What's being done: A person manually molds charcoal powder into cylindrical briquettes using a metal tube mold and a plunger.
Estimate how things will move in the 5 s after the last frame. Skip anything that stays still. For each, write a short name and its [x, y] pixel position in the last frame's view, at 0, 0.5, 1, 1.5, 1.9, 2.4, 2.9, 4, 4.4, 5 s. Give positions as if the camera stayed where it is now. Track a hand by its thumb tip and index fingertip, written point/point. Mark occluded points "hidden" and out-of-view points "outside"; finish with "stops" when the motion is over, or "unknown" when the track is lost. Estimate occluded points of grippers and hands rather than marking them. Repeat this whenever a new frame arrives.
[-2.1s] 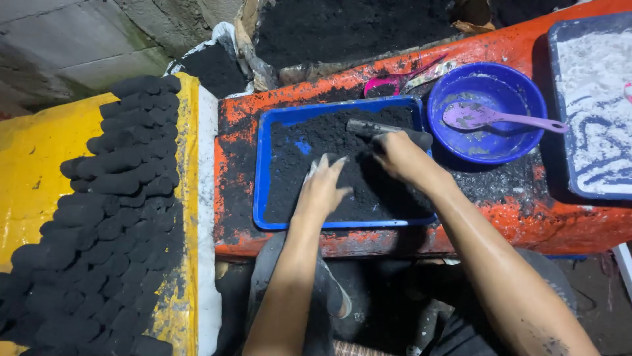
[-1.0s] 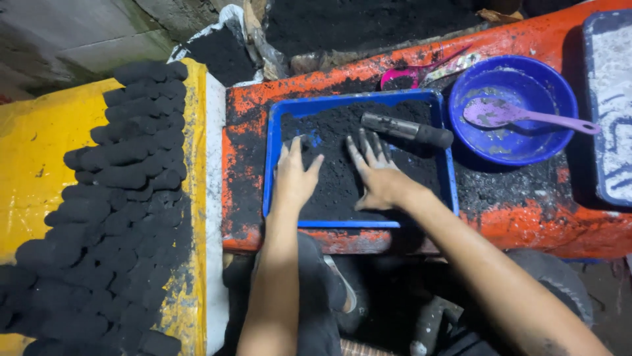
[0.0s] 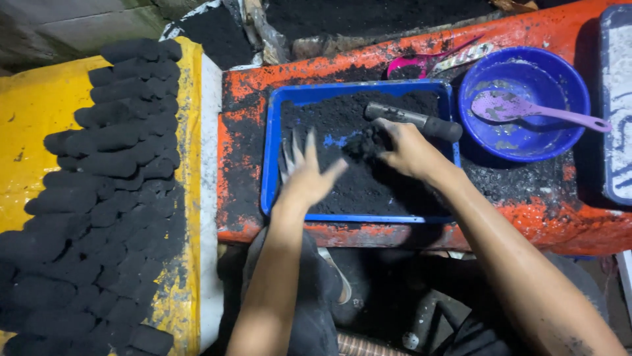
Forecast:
left hand: [346, 161]/[310, 133] [374, 170]/[380, 144] [356, 164]/[349, 134] [361, 182]/[337, 142] [386, 151]/[347, 140] [351, 139]/[337, 124] [343, 144]/[326, 130] [340, 134]/[333, 110] [333, 123]/[309, 96] [335, 124]/[323, 105]
right hand: [375, 152]/[372, 128] [389, 137]/[390, 120] [401, 151]/[405, 134] [431, 197]/[417, 153] [380, 191]/[384, 140] [380, 153]/[378, 125] [395, 199]/[372, 172] [402, 146]/[407, 132] [402, 145]/[411, 137] [401, 146]/[406, 135]

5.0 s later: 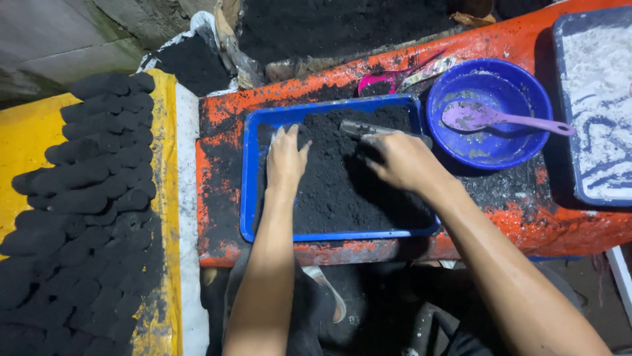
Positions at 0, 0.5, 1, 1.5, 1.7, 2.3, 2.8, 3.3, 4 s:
left hand: [308, 144]/[295, 126] [312, 154]/[300, 151] [295, 165]/[276, 143] [294, 142]/[274, 139] [288, 165]/[271, 176] [308, 211]/[273, 216] [345, 201]/[315, 210] [304, 198]/[276, 175] [353, 229]/[317, 212]
right hand: [369, 163]/[374, 151] [362, 170]/[366, 152] [337, 192]/[320, 168] [347, 207]/[334, 184] [347, 206]/[333, 182] [374, 203]/[361, 175] [389, 199]/[378, 170] [410, 200]/[408, 192] [368, 228]/[374, 218]

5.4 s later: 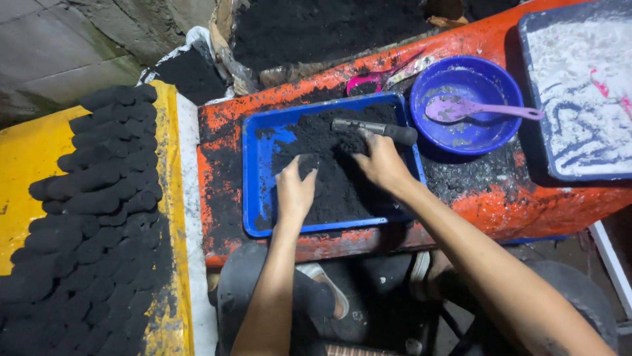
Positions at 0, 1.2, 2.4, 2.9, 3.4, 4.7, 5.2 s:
metal tube mold: [358, 127] [346, 137] [319, 151] [311, 162] [315, 165] [271, 164] [273, 171]
black plunger rod: [401, 134] [372, 152] [350, 136] [337, 154] [354, 159] hidden hidden
left hand: [315, 169]/[311, 156] [318, 149]/[296, 137] [292, 139]/[290, 153] [289, 147]/[282, 155] [289, 145]/[286, 144] [251, 137]/[258, 137] [254, 137]/[265, 143]
right hand: [351, 153]/[355, 138] [369, 159]/[375, 137] [371, 114]/[388, 128] [366, 149]/[397, 151] [392, 142]/[411, 151] [315, 179]/[308, 144] [315, 193]/[302, 180]

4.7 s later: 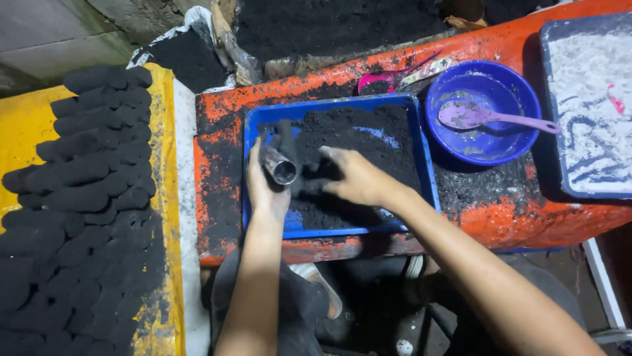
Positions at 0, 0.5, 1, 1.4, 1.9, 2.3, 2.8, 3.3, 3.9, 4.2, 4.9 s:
metal tube mold: [278, 164] [276, 170] [288, 170] [295, 167] [333, 137] [299, 145] [304, 146] [307, 147] [309, 148] [303, 145] [298, 144]
left hand: [260, 135]/[266, 135] [262, 134]/[272, 142] [274, 137]/[283, 140] [287, 136]/[298, 141] [322, 147]/[294, 146] [315, 153]/[291, 133] [324, 153]/[301, 137] [322, 154]/[302, 139] [323, 155]/[302, 139] [321, 151]/[299, 134] [316, 150]/[297, 135]
right hand: [327, 183]/[320, 145] [321, 196]/[307, 181] [354, 158]/[359, 134] [370, 144]/[372, 132] [343, 127]/[356, 107] [337, 191]/[346, 122] [361, 177]/[353, 147] [372, 140]/[368, 134] [376, 138]/[371, 127] [337, 211]/[347, 136] [363, 138]/[359, 120]

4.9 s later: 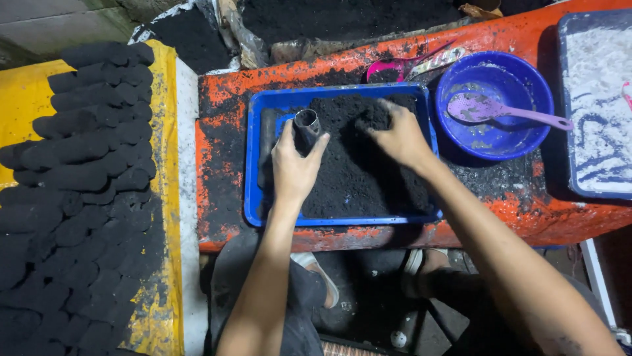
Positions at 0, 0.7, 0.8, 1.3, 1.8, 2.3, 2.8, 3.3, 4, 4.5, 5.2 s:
metal tube mold: [306, 131] [331, 140] [332, 144] [319, 223] [315, 185] [320, 180] [330, 153] stops
left hand: [325, 137]/[306, 121] [347, 147]/[325, 124] [348, 151]/[326, 128] [340, 229]/[321, 202] [337, 187]/[307, 168] [341, 182]/[315, 164] [349, 157]/[325, 135] stops
right hand: [372, 128]/[369, 108] [392, 171]/[386, 128] [395, 177]/[391, 133] [390, 214]/[397, 172] [357, 199]/[360, 158] [384, 136]/[397, 107] [374, 149]/[383, 115] [352, 204]/[353, 139] [382, 141]/[385, 121] [396, 130]/[392, 135] [399, 148]/[408, 139]

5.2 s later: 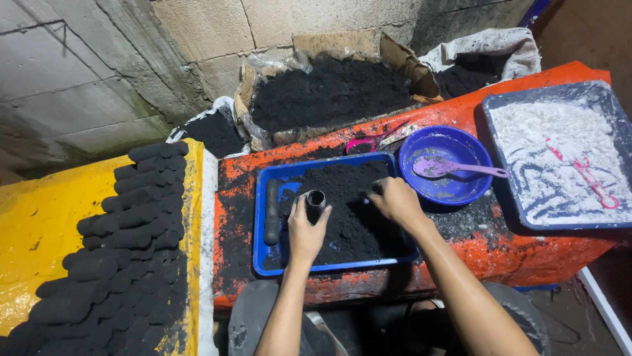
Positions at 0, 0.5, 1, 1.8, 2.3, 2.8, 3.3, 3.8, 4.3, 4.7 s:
metal tube mold: [315, 206] [316, 207] [316, 205] [295, 204] [295, 201] [301, 202] [306, 205] [312, 208] stops
left hand: [328, 207]/[311, 196] [329, 207]/[311, 195] [330, 207]/[313, 194] [310, 201]/[290, 192] [311, 198]/[292, 191] [317, 201]/[299, 193] [320, 206]/[301, 195] [328, 208]/[312, 196] stops
right hand: [371, 200]/[379, 193] [344, 245]/[337, 197] [356, 194]/[357, 195] [320, 249]/[318, 196] [357, 191]/[358, 190] [366, 180]/[364, 186] [335, 243]/[331, 188] [346, 197]/[345, 196] [358, 182]/[358, 178] [364, 196]/[364, 174]

